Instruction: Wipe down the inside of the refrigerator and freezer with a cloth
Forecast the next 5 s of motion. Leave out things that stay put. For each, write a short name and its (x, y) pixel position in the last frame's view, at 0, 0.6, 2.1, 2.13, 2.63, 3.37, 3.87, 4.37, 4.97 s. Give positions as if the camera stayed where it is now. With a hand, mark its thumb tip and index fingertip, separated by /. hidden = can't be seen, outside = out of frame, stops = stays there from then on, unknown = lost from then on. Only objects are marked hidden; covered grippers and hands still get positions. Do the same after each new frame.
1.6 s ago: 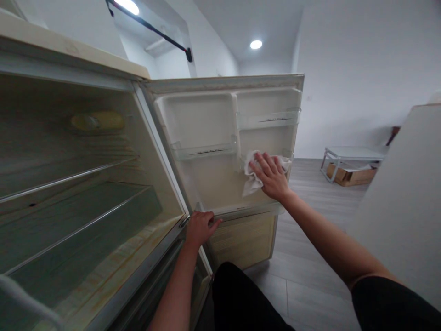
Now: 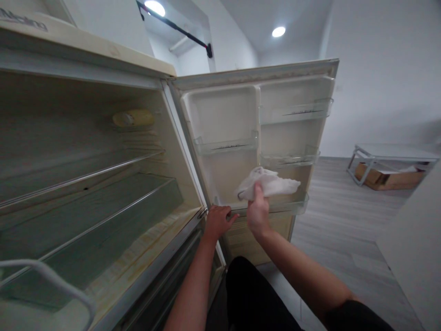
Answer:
white cloth: (267, 185) (227, 165) (224, 190) (224, 190) (275, 184) (232, 201) (241, 208) (261, 201) (216, 203)
left hand: (237, 215)/(230, 218) (237, 214)/(229, 218) (238, 215)/(230, 219) (238, 215)/(230, 219) (238, 215)/(229, 219) (240, 212)/(234, 215) (228, 219)/(218, 208) (227, 220)/(217, 207) (212, 234)/(206, 221)
right hand: (257, 182)/(253, 174) (229, 174)/(225, 164) (231, 198)/(221, 196) (231, 201)/(221, 197) (283, 187)/(274, 190) (237, 207)/(229, 208) (239, 209)/(243, 218) (250, 205)/(256, 212) (215, 211)/(212, 205)

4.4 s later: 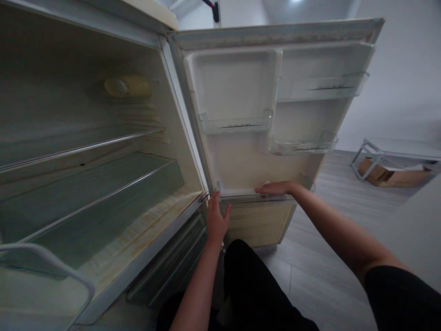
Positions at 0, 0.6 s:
white cloth: (265, 188) (219, 188)
left hand: (229, 206)/(219, 192) (212, 218)/(206, 205)
right hand: (253, 192)/(258, 200) (218, 196)/(215, 189)

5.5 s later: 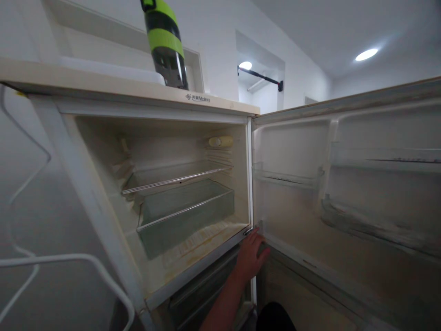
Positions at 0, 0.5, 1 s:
left hand: (269, 251)/(268, 244) outside/(244, 299) outside

